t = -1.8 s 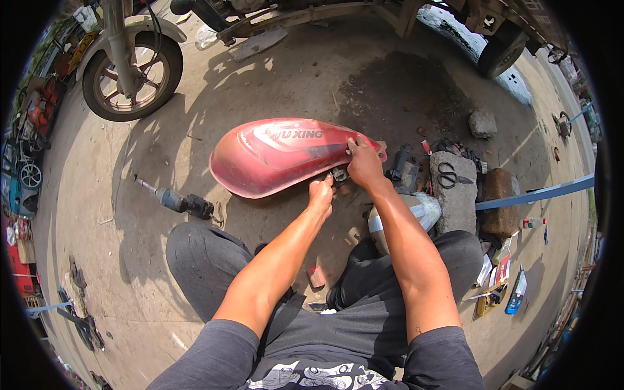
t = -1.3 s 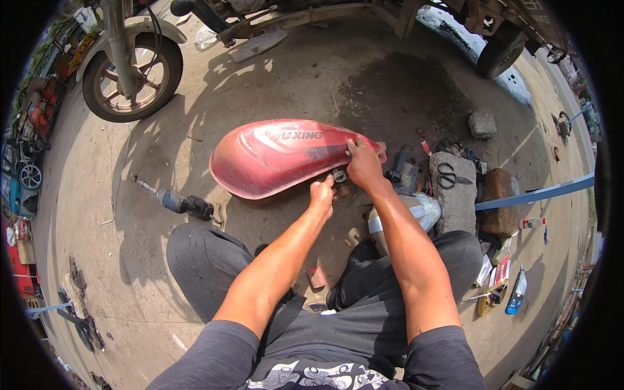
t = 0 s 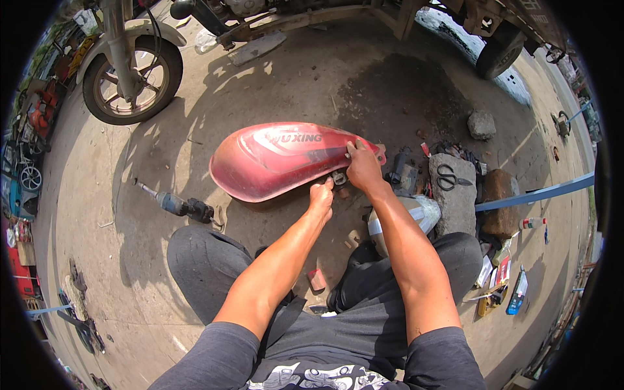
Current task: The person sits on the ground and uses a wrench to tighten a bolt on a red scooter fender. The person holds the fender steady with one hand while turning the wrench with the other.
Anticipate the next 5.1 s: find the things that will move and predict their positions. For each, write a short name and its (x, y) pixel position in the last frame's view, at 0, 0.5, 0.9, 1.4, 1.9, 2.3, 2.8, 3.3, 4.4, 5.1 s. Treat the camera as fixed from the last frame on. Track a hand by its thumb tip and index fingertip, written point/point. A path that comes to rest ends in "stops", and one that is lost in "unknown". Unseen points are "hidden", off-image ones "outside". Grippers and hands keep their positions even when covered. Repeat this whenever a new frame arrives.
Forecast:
right hand: (355, 162)/(350, 143) (356, 162)/(351, 143) (354, 161)/(349, 143) (349, 162)/(346, 147) (349, 161)/(346, 145) (349, 163)/(346, 144) (345, 160)/(344, 145) (343, 161)/(341, 145) (343, 156)/(342, 145) (350, 158)/(347, 144)

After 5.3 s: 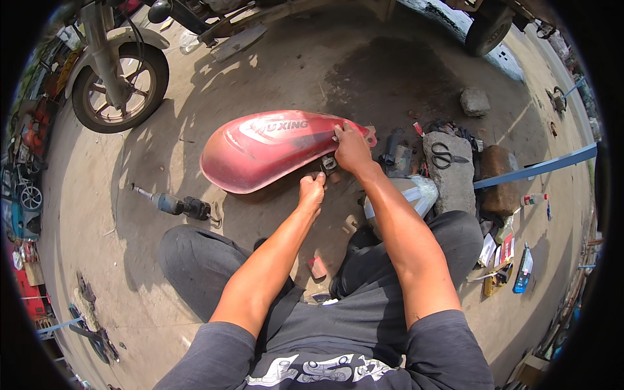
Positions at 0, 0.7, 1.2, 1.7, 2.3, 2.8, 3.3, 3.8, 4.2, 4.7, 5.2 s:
small metal wrench: hidden hidden hidden (344, 134) (374, 138) (351, 155) (344, 153) stops
left hand: (322, 171)/(326, 177) (312, 217)/(310, 218) (321, 205)/(318, 206) (273, 127)/(265, 111) (274, 127)/(259, 111) stops
right hand: (343, 144)/(338, 128) (342, 141)/(337, 129) (341, 142)/(336, 130) (345, 142)/(345, 136) (375, 143)/(370, 148) (357, 157)/(356, 152) (351, 147)/(351, 149) stops

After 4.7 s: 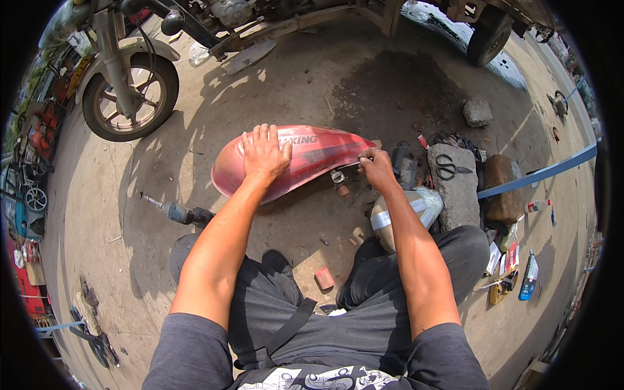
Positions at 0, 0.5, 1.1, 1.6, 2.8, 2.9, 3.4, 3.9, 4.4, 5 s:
left hand: (287, 143)/(271, 125) (288, 144)/(271, 125) (288, 144)/(271, 126) (287, 144)/(271, 126) (300, 155)/(275, 125) (306, 163)/(282, 126) (307, 170)/(286, 127) (310, 165)/(290, 126) (341, 160)/(320, 130) (342, 159)/(323, 130)
right hand: (360, 158)/(358, 160) (360, 157)/(359, 160) (357, 158)/(355, 156) (354, 156)/(355, 152) (352, 156)/(350, 160) (352, 156)/(350, 160) (352, 156)/(351, 159) (353, 157)/(350, 164) stops

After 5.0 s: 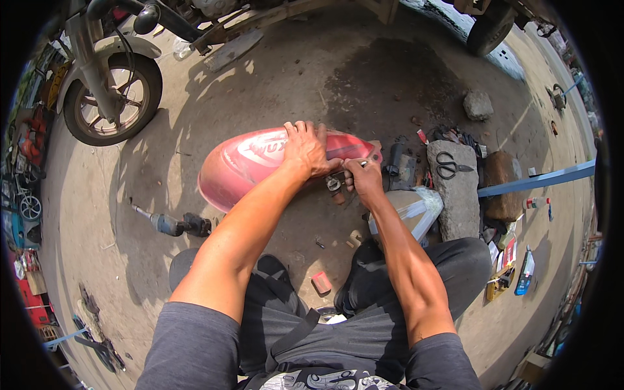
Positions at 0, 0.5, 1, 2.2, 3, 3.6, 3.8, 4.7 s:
small metal wrench: (349, 169) (349, 170) (348, 170) (345, 175) (344, 183) (351, 176) (348, 178) (342, 175)
right hand: (346, 160)/(343, 168) (346, 160)/(345, 170) (345, 160)/(343, 171) (360, 168)/(356, 172) (349, 169)/(348, 168) (359, 170)/(356, 173) (358, 171)/(353, 170) (349, 169)/(346, 165)

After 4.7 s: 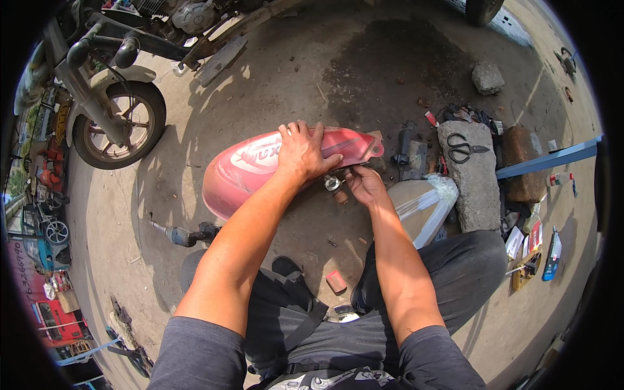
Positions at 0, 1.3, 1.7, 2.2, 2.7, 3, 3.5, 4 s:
right hand: (355, 162)/(351, 158) (365, 151)/(350, 150) (362, 138)/(349, 145) (362, 140)/(353, 144) (362, 151)/(359, 156) (357, 163)/(361, 161) (356, 159)/(359, 162) (360, 158)/(366, 163)

